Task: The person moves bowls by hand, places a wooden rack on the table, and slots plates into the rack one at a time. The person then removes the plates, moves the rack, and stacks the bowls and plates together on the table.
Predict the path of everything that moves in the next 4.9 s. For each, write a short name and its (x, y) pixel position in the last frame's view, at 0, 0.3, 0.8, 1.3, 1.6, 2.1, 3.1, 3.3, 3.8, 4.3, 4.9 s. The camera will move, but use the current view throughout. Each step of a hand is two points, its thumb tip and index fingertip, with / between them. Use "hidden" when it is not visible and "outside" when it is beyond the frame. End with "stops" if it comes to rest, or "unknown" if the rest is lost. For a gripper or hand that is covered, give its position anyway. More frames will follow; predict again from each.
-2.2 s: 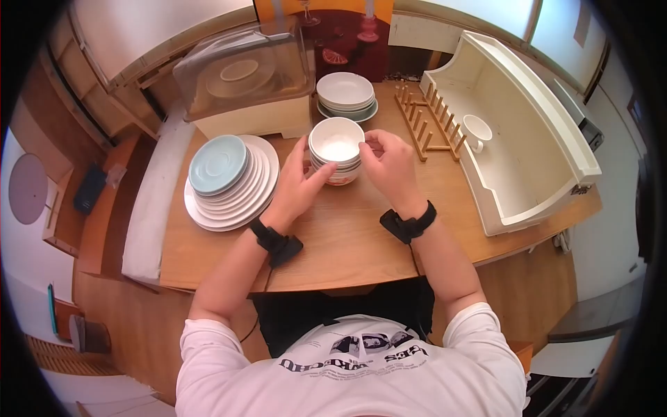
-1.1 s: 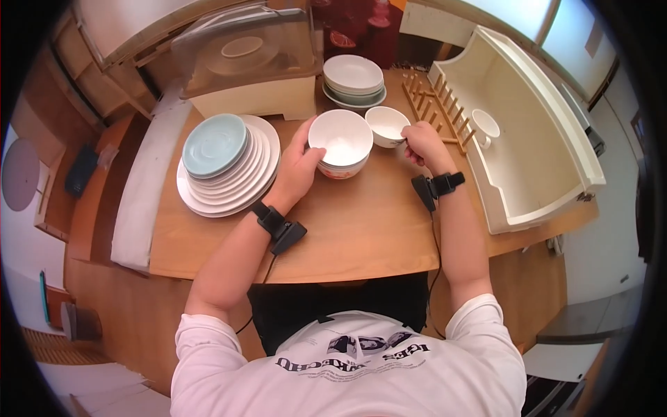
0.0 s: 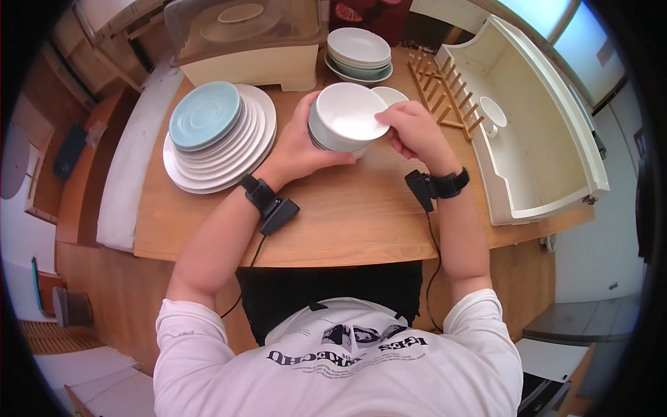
white bowl with grey pattern: (351, 115) (388, 132) (396, 142) (394, 151) stops
pale blue bowl: (325, 142) (325, 108) (327, 109) (339, 125) (343, 130) (348, 130) (340, 97) (337, 89) (350, 98) stops
plain white bowl: hidden hidden hidden hidden hidden (351, 159) (355, 156) (347, 130) (308, 108) (311, 124) (315, 133)
white bowl with orange pattern: (346, 156) (346, 157) (347, 159) (347, 161) (355, 166) (359, 164) (359, 171) stops
left hand: (353, 160)/(330, 93) (346, 141)/(308, 85) (343, 143)/(308, 86) (346, 162)/(327, 100) (347, 172)/(331, 97) (347, 167)/(326, 90) (344, 191)/(344, 153) (336, 167)/(333, 132) (326, 123)/(298, 116) (330, 140)/(296, 142) (330, 158)/(311, 130)
right hand: (378, 112)/(387, 130) (404, 124)/(413, 134) (410, 133)/(418, 141) (393, 103)/(409, 125) (365, 136)/(386, 153) (377, 126)/(383, 142) (361, 100)/(370, 112) (362, 97)/(376, 113) (377, 129)/(399, 129) (381, 150)/(393, 145) (393, 151)/(410, 149)

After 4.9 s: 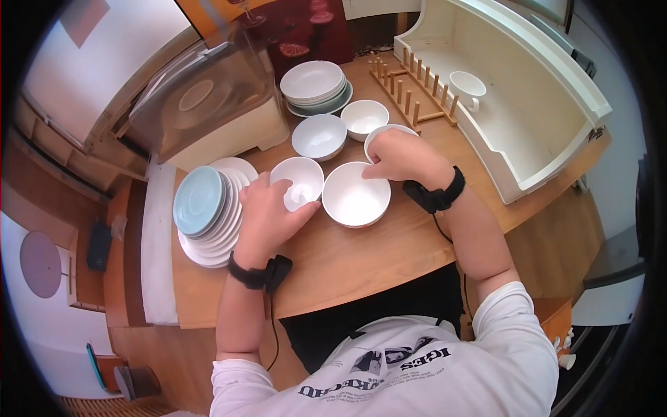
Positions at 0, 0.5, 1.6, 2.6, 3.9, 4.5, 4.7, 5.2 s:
white bowl with grey pattern: (388, 139) (388, 139) (388, 139) (388, 139) (373, 154) stops
left hand: (313, 205)/(289, 186) (313, 197)/(302, 184) (311, 191)/(307, 195) (314, 189)/(309, 192) (311, 191)/(307, 194) (311, 191)/(305, 195) (311, 192)/(306, 195) (299, 196)/(302, 191)
right hand: (373, 175)/(389, 166) (356, 173)/(379, 170) (359, 144)/(365, 147) (376, 142)/(368, 137) (390, 129)/(403, 143) (381, 131)/(393, 147) (383, 137)/(395, 151) (387, 142)/(405, 153)

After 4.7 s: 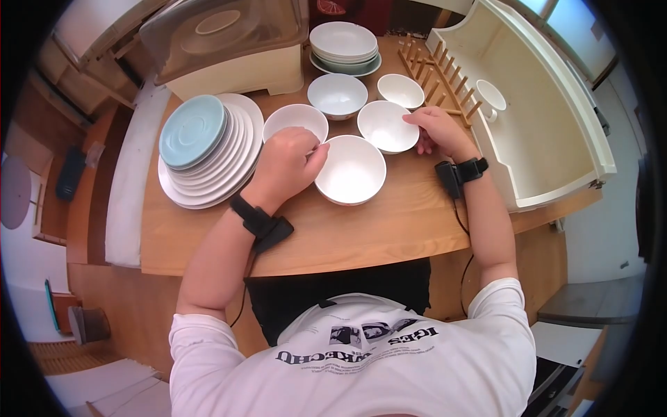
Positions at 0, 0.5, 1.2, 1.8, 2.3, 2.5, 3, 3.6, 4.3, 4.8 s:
white bowl with grey pattern: (388, 126) (407, 125) (439, 135) (433, 137) (444, 140) (455, 142) stops
plain white bowl: (296, 124) (299, 127) (293, 106) (346, 161) (350, 165) (351, 164) (334, 160) (322, 158) (324, 162) (311, 121)
white bowl with orange pattern: (350, 170) (350, 170) (350, 170) (350, 170) (350, 170) (350, 170) (359, 183) (349, 181) (352, 184) (338, 141)
left hand: (321, 147)/(314, 150) (309, 148)/(312, 144) (294, 140)/(297, 129) (340, 197)/(349, 189) (340, 200)/(352, 192) (347, 205)/(357, 193) (342, 204)/(350, 190) (331, 203)/(334, 191) (333, 209)/(336, 197) (327, 169)/(327, 162)
right hand: (404, 115)/(411, 132) (406, 122)/(420, 137) stops

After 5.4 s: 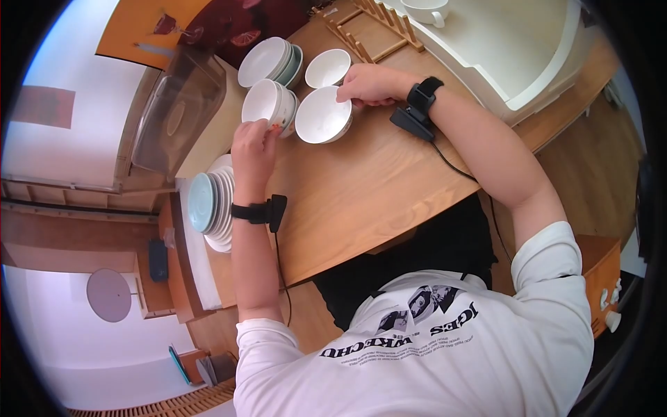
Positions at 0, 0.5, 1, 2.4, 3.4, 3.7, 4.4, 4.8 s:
white bowl with grey pattern: (323, 115) (321, 116) (310, 120) (306, 122) (263, 144) (203, 185) (185, 226) (187, 230)
pale blue bowl: (291, 120) (293, 133) (291, 142) (269, 137) (270, 134) (270, 136) (271, 154) (274, 150)
plain white bowl: (264, 105) (263, 121) (262, 132) (289, 190) (292, 176) stops
white bowl with orange pattern: (282, 113) (284, 128) (286, 139) (319, 196) (311, 196) stops
left hand: (277, 129)/(269, 131) (278, 151)/(269, 149) (277, 162)/(267, 160) (298, 224)/(291, 218) (258, 156)/(257, 145) (255, 156)/(257, 138) (242, 155)/(260, 142) (247, 155)/(261, 141)
right hand: (340, 98)/(362, 103) (339, 98)/(361, 104) (341, 100)/(363, 104) (340, 99)/(359, 105) (340, 99)/(358, 104) (329, 82)/(348, 92) (274, 122)/(293, 127) (315, 81)/(333, 100)

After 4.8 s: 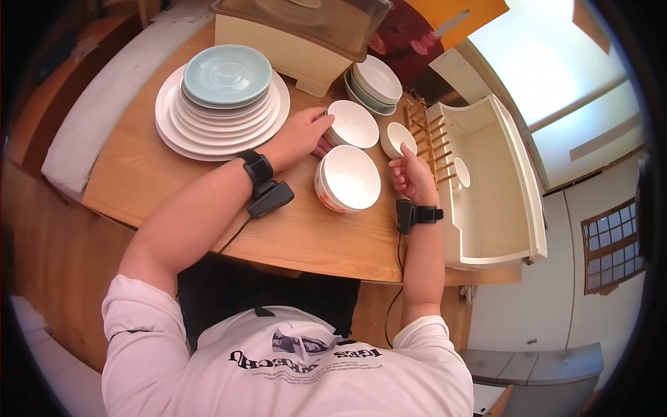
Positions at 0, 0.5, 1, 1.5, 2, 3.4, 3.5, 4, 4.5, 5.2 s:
small white bowl: (398, 141) (408, 121) (365, 125) (362, 124) (362, 124) (365, 126) (365, 127) (358, 123) stops
white bowl with grey pattern: (352, 124) (352, 124) (352, 124) (352, 124) (352, 124) (356, 141) stops
pale blue bowl: (333, 136) (336, 137) (339, 135) (338, 133) (340, 138) (344, 145) stops
plain white bowl: (350, 177) (350, 177) (350, 177) (350, 178) (397, 137) (399, 139) (400, 138) (397, 140) (391, 161) (357, 179)
left hand: (332, 116)/(337, 118) (337, 119)/(341, 121) (341, 128)/(347, 119) (345, 129)/(346, 124) (343, 131)/(343, 121) (337, 125)/(339, 115) stops
right hand: (402, 143)/(397, 164) (410, 139)/(408, 153) (382, 135)/(388, 157) (365, 174)/(377, 187) (412, 145)/(415, 164) (383, 150)/(376, 161) (381, 149)/(375, 161) (407, 149)/(397, 164) (402, 157)/(404, 175) (372, 171)/(386, 191)

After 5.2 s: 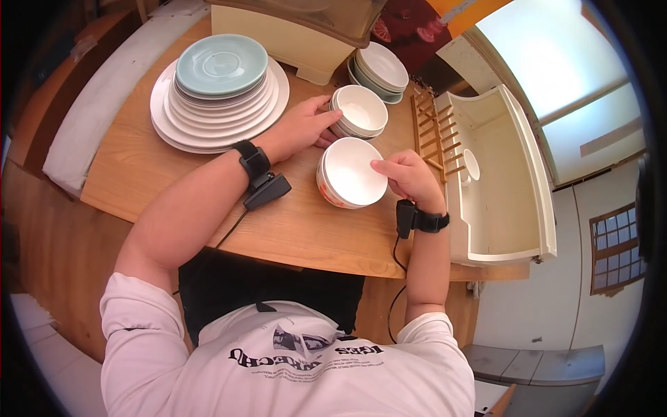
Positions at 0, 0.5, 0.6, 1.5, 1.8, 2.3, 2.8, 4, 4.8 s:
small white bowl: (362, 108) (365, 111) (368, 108) (386, 137) (380, 146) (375, 144) (374, 134) stops
white bowl with grey pattern: (351, 130) (351, 129) (352, 128) (371, 163) (366, 174) (361, 171) (362, 159) stops
pale blue bowl: (345, 133) (344, 129) (345, 129) (362, 167) (357, 179) (355, 176) (356, 164) stops
plain white bowl: (354, 171) (366, 182) (366, 182) (366, 182) (366, 182) (366, 182) (374, 175) (385, 174) (397, 168)
white bowl with orange pattern: (330, 193) (330, 193) (330, 193) (330, 193) (330, 193) (330, 193) (347, 176) stops
left hand: (341, 112)/(340, 101) (346, 131)/(345, 95) (344, 134)/(344, 95) (358, 170)/(367, 111) (351, 181)/(370, 117) (345, 174)/(363, 116) (347, 159)/(359, 106) (346, 160)/(357, 104) (354, 165)/(353, 103)
right hand: (375, 162)/(391, 183) (393, 121)/(371, 125) (396, 120)/(375, 124) (407, 144)/(395, 147) (399, 153)/(388, 147) (395, 150)/(382, 147) (404, 132)/(385, 149) (401, 135)/(393, 168) (398, 140)/(386, 152)

